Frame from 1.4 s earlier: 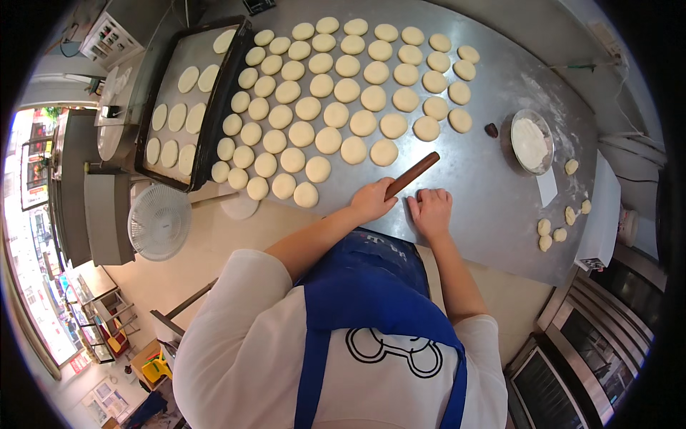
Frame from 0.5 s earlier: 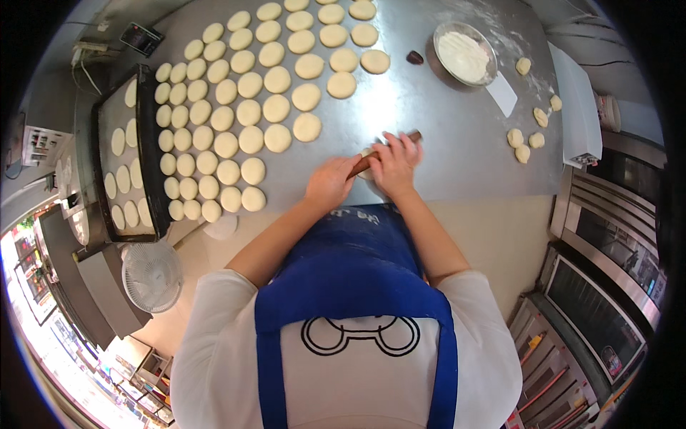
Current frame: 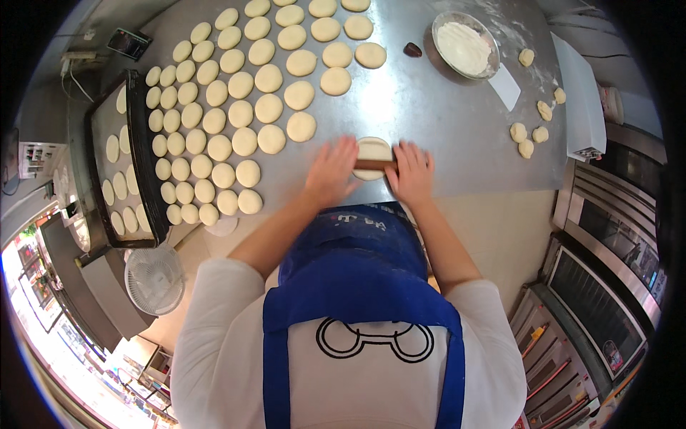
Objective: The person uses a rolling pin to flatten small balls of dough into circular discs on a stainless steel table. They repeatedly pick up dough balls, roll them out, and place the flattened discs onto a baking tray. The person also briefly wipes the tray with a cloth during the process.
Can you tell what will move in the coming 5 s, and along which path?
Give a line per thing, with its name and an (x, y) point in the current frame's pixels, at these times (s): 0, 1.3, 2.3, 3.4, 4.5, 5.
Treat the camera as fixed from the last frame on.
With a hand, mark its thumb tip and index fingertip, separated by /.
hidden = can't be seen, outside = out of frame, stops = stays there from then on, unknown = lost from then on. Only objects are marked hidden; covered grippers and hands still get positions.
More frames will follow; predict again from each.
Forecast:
wooden rolling pin: (373, 165) (366, 164) (371, 190) (351, 174) (244, 173) (228, 203)
round dough piece: (372, 158) (362, 160) (367, 159) (112, 151) hidden (99, 162)
left hand: (357, 178)/(352, 145) (352, 169)/(341, 135) (364, 151)/(360, 140) (98, 161)/(105, 150) (247, 201)/(240, 195) (244, 220)/(236, 216)
right hand: (389, 167)/(398, 148) (387, 171)/(388, 155) (400, 188)/(399, 181) (379, 182)/(376, 168) (285, 166)/(275, 150) (265, 209)/(259, 197)

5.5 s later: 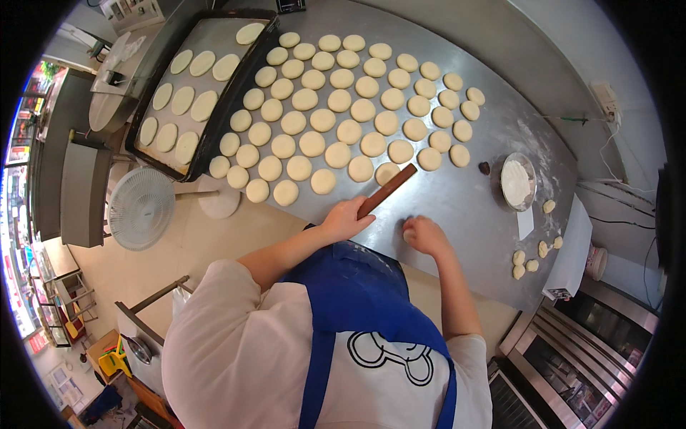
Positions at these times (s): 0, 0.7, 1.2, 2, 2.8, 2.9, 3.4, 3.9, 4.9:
wooden rolling pin: (383, 193) (379, 201) (380, 202) (382, 206) (395, 227) (407, 212) (390, 253) (391, 243) (400, 244)
left hand: (373, 218)/(367, 204) (369, 222)/(363, 211) (369, 223)/(365, 208) (368, 224)/(369, 208) (378, 231)/(391, 205) (398, 202)/(411, 181) (405, 231)/(400, 221) (371, 250)/(380, 221) (399, 224)/(401, 213)
right hand: (411, 235)/(408, 227) (390, 215)/(397, 217) (381, 216)/(394, 202) (384, 204)/(405, 184) (410, 235)/(425, 219) (426, 202)/(442, 189) (407, 260)/(410, 253) (404, 261)/(417, 244) (408, 255)/(420, 238)

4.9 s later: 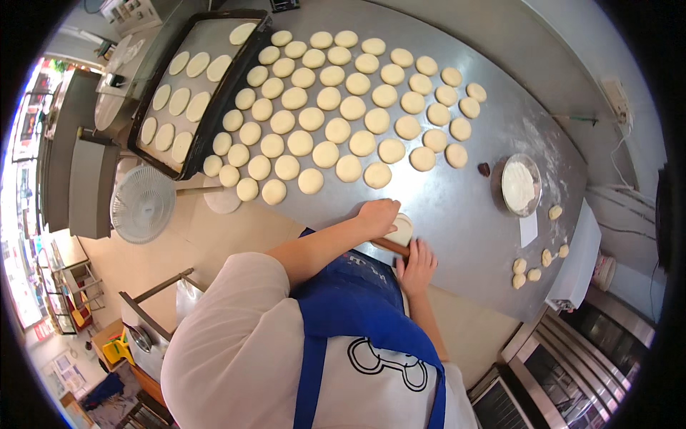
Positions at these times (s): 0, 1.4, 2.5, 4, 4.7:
wooden rolling pin: (392, 247) (383, 264) (375, 227) (391, 190) (403, 213)
round dough piece: (399, 230) (227, 35) (220, 32) stops
round dough piece: (377, 175) (377, 175) (372, 175) hidden (399, 224)
left hand: (392, 226)/(395, 214) (219, 25)/(224, 31) (353, 237)/(360, 222) (364, 206)/(369, 190) (395, 201)/(402, 169)
right hand: (401, 258)/(413, 241) (400, 289)/(408, 279) (366, 174)/(377, 166) (376, 207)/(398, 192) (425, 207)/(435, 202)

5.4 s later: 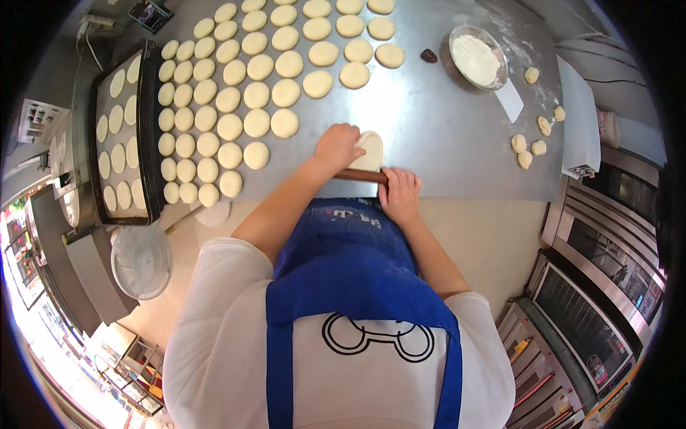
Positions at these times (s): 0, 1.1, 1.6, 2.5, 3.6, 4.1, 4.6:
wooden rolling pin: (364, 176) (332, 140) (364, 133) (377, 184) (338, 193) (327, 200) (387, 174)
round dough piece: (367, 152) (354, 158) (363, 149) (373, 162) (101, 101) (111, 92) (103, 96)
left hand: (361, 155)/(354, 145) (331, 171)/(320, 161) (355, 122)/(343, 87) (379, 167)/(373, 162) (93, 102)/(103, 91) (114, 86)/(110, 86) (125, 85)/(114, 77)
right hand: (381, 186)/(385, 168) (344, 139)/(350, 118) (383, 120)/(396, 106) (396, 182)/(397, 172) (372, 220)/(376, 211) (351, 235)/(359, 226) (371, 208)/(382, 206)

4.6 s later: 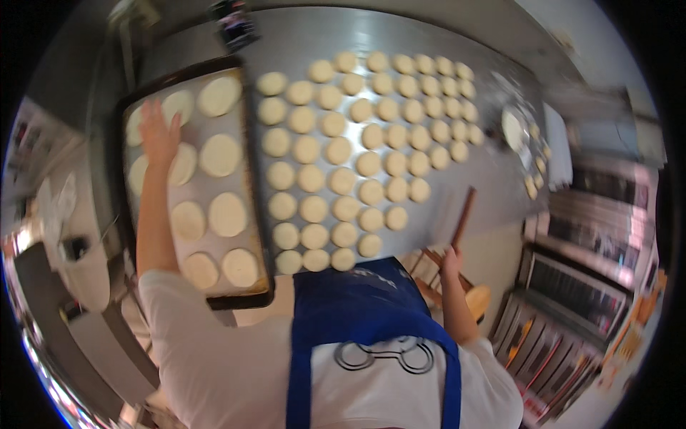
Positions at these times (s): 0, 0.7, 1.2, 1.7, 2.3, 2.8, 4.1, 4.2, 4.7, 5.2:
wooden rolling pin: (463, 220) (479, 172) (483, 201) stops
dark-rimmed baking tray: (190, 184) (190, 184) (182, 185) (193, 188) (183, 198) (250, 220) (454, 377) (456, 377) (468, 380) hidden
round dough piece: (138, 175) (138, 175) (138, 175) (139, 179) (133, 191) (199, 212) (478, 371) (478, 370) (484, 374) hidden
round dough piece: (178, 107) (178, 107) (178, 107) (172, 115) (162, 127) (278, 137) (475, 389) (476, 388) (479, 390) hidden
round dough piece: (136, 125) (136, 125) (136, 125) (138, 128) (131, 142) (206, 140) (486, 379) (487, 378) (490, 380) hidden
left hand: (176, 114)/(157, 99) (286, 274)/(262, 254) (145, 262)/(130, 258) (137, 244)/(134, 239) (126, 246)/(132, 243) (138, 257)/(144, 239) (473, 344)/(469, 343) (474, 349)/(470, 346) (423, 343)/(429, 337) (396, 300)/(398, 289)
right hand: (446, 246)/(449, 243) (464, 188)/(475, 180) (303, 249)/(303, 225) (263, 240)/(274, 215) (257, 244)/(254, 235) (316, 279)/(318, 260) (411, 394)/(408, 391) (416, 394)/(413, 390) (455, 373)/(456, 370) (460, 277)/(456, 273)

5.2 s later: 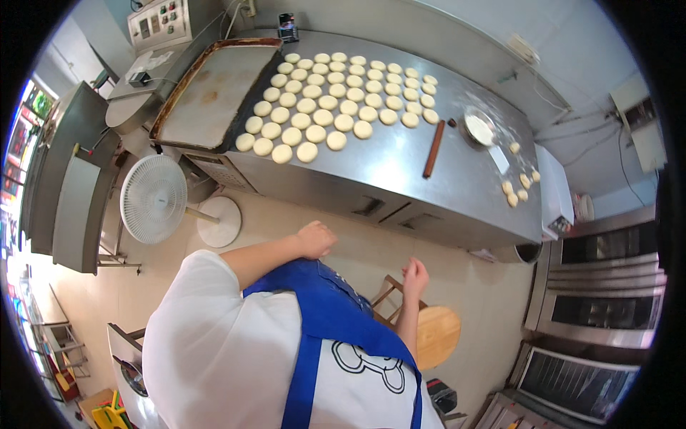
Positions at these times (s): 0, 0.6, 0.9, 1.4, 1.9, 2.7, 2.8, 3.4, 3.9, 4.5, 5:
wooden rolling pin: (434, 149) (429, 146) (418, 139) (403, 155) (397, 137) (393, 139) (392, 139) (407, 152) (409, 152) (411, 190) (403, 160)
round dough piece: (409, 120) (409, 120) (409, 120) (401, 121) hidden hidden hidden (406, 163) (407, 165) (420, 157) (401, 160)
left hand: (326, 253)/(331, 243) (363, 193)/(360, 179) (398, 180)/(397, 161) (378, 180)/(383, 166) (373, 164)/(373, 153) (363, 170)/(364, 155) (363, 171)/(364, 155) (391, 155)/(387, 133) (393, 160)/(396, 144) (420, 158)/(417, 160) (385, 185)/(381, 160)
right hand: (412, 261)/(408, 259) (406, 174)/(412, 165) (404, 161)/(402, 165) (399, 129)/(404, 125) (389, 168)/(395, 170) (382, 165)/(392, 152) (380, 162)/(391, 149) (411, 155)/(419, 154) (413, 159)/(422, 146) (427, 205)/(426, 198) (408, 186)/(414, 166)

